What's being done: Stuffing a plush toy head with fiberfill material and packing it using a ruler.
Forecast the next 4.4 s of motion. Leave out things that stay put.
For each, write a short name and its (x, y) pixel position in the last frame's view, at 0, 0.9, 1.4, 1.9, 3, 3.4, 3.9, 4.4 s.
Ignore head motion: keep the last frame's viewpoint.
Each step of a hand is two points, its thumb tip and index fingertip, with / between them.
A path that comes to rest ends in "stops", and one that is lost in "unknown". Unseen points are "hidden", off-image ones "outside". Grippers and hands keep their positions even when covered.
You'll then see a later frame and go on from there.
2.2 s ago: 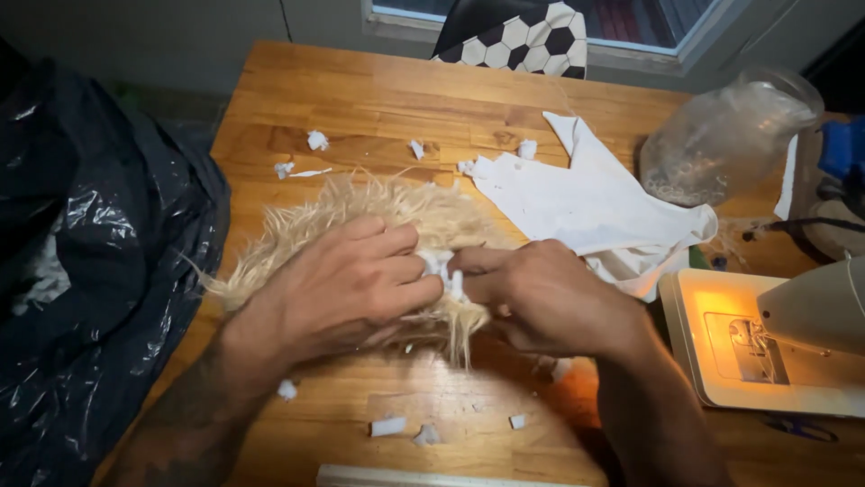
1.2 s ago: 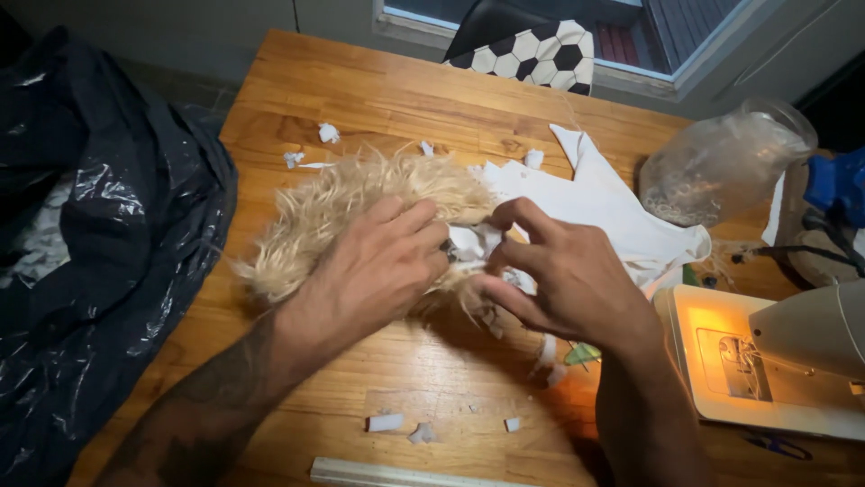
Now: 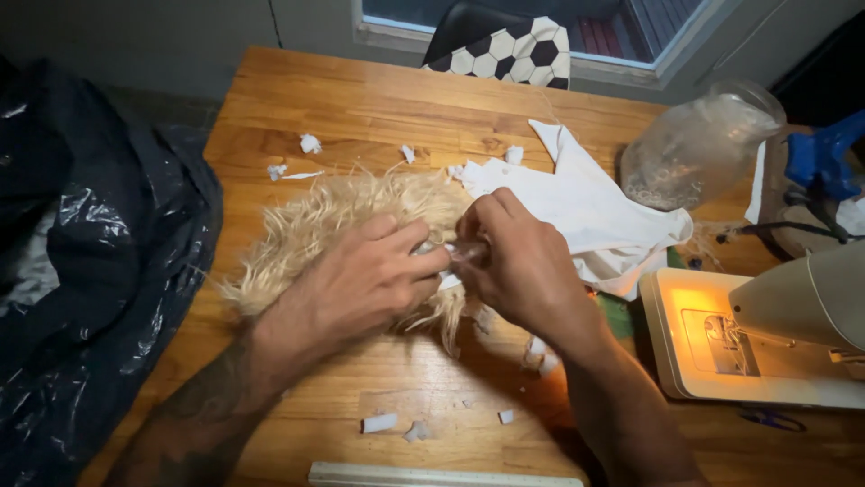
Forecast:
shaggy beige plush toy head: (349, 237) (355, 235) (350, 233) (352, 232) (337, 309) (309, 282) (273, 230) (247, 225)
white fabric piece: (588, 210) (588, 210) (588, 210) (588, 210) (588, 210) (588, 210) (588, 210) (562, 206)
bunch of white stuffing scraps: (482, 317) (482, 317) (482, 317) (482, 317) (482, 317) (482, 317) (434, 367) (434, 380)
left hand: (429, 295)/(424, 284) (425, 274)/(419, 279) (426, 277)/(409, 276) (431, 288)/(405, 279) (373, 316)/(345, 328) (339, 279)/(335, 272) (256, 232)/(257, 238) (212, 218)/(218, 213)
right hand: (455, 265)/(469, 237) (481, 229)/(497, 202) (516, 279)/(454, 262) (466, 281)/(465, 275) (418, 252)/(454, 269) (490, 260)/(444, 221) (440, 339)/(415, 302) (607, 262)/(611, 250)

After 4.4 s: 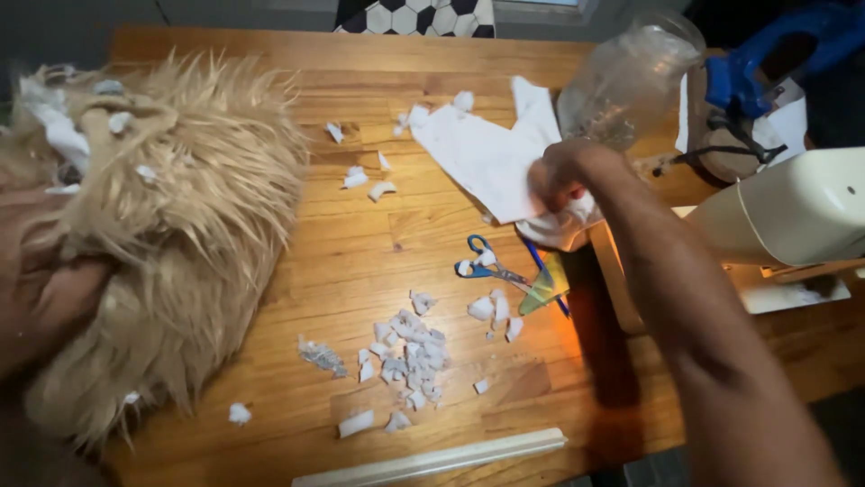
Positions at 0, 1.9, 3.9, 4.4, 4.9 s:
shaggy beige plush toy head: (162, 237) (45, 199) hidden hidden (161, 201)
white fabric piece: (503, 160) (669, 155) stops
long white ruler: (432, 463) (432, 463) (438, 241) (459, 152) (462, 181)
bunch of white stuffing scraps: (406, 354) (420, 340) (406, 318) stops
left hand: (115, 237)/(122, 230) outside unknown
right hand: (554, 208)/(555, 195) (350, 303)/(345, 311) (494, 304)/(501, 289) (479, 174)/(485, 174) (485, 260)/(471, 256)

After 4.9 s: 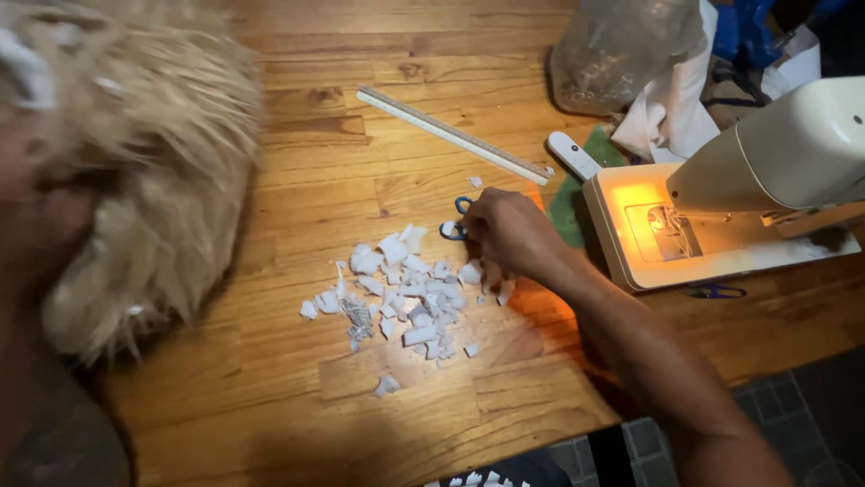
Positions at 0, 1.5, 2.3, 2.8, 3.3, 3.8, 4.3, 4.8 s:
shaggy beige plush toy head: (142, 169) (259, 224) (259, 258) (273, 262) (278, 247) (269, 244) (263, 253) (262, 254)
bunch of white stuffing scraps: (403, 291) (440, 286) (394, 180) (320, 134) (327, 142) (321, 130) (315, 137) hidden
left hand: (148, 151)/(146, 152) (324, 276)/(300, 234) (320, 146)/(305, 150) (302, 127)/(317, 131) (305, 122)/(310, 126) (283, 118)/(290, 120) (285, 116)/(292, 122) (313, 138)/(315, 144)
right hand: (481, 230)/(467, 226) (404, 311)/(410, 302) (368, 149)/(380, 157) (300, 128)/(323, 122) (303, 185)/(307, 179) (343, 223)/(294, 170) (324, 187)/(296, 171) (334, 241)/(316, 224)

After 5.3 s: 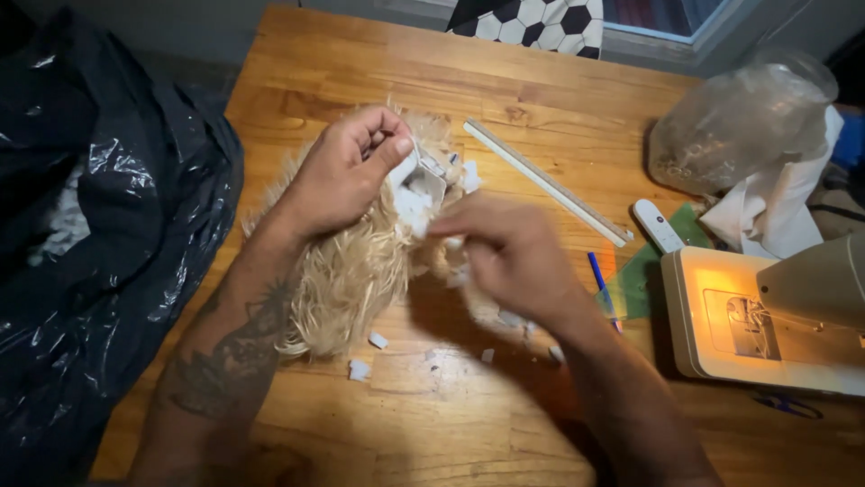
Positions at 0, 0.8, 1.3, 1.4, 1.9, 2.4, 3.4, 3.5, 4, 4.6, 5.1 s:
shaggy beige plush toy head: (357, 241) (352, 242) (346, 248) (351, 243) (363, 246) (376, 219) (375, 213) (374, 217) (367, 211) (374, 214) (381, 215)
left hand: (409, 139)/(413, 143) (418, 150)/(419, 157) (415, 158)/(414, 164) (414, 156)/(413, 164) (417, 165)/(412, 146) (398, 226)/(388, 231) (388, 233)/(380, 238) (395, 235)/(381, 243) (398, 258)/(401, 249) (403, 226)/(370, 221) (397, 217)/(392, 211)
right hand: (472, 225)/(434, 207) (403, 210)/(400, 211) (459, 239)/(418, 214) (462, 239)/(421, 216) (440, 253)/(428, 231) (451, 244)/(438, 225) (424, 218)/(431, 213) (426, 222)/(432, 213) (414, 228)/(423, 228) (433, 217)/(428, 213) (428, 248)/(431, 226)

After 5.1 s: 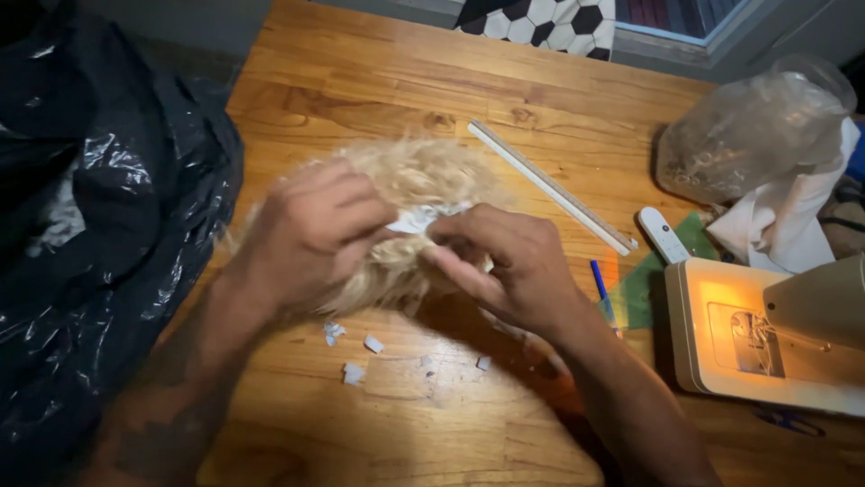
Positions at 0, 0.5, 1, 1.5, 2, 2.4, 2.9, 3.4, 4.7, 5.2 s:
shaggy beige plush toy head: (378, 223) (393, 240) (388, 239) (395, 240) (383, 225) (379, 236) (369, 194) (372, 223) (377, 225) (384, 240)
left hand: (395, 225)/(391, 219) (378, 225)/(368, 223) (414, 242)/(393, 233) (416, 274)/(400, 270) (394, 225)/(379, 218) (386, 207)/(369, 211) (385, 216)/(367, 218) (410, 265)/(382, 262) (379, 226)/(359, 226) (410, 277)/(400, 266)
right hand: (426, 258)/(430, 236) (460, 266)/(457, 254) (470, 228)/(480, 199) (483, 193)/(488, 203) (439, 244)/(448, 228) (417, 310)/(420, 312) (453, 211)/(457, 193) (445, 233)/(437, 148) (462, 193)/(468, 186) (475, 188)/(488, 182)

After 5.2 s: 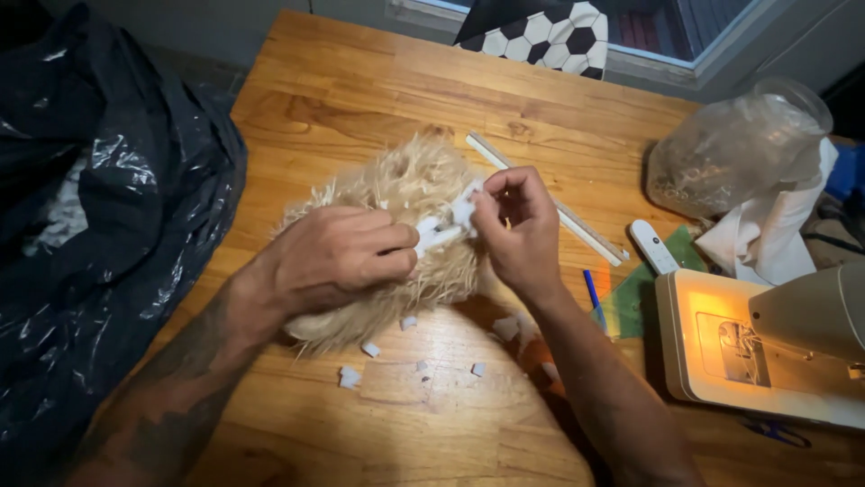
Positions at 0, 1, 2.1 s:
right hand: (474, 193)/(487, 188) (434, 270)/(432, 258) (489, 175)/(496, 190)

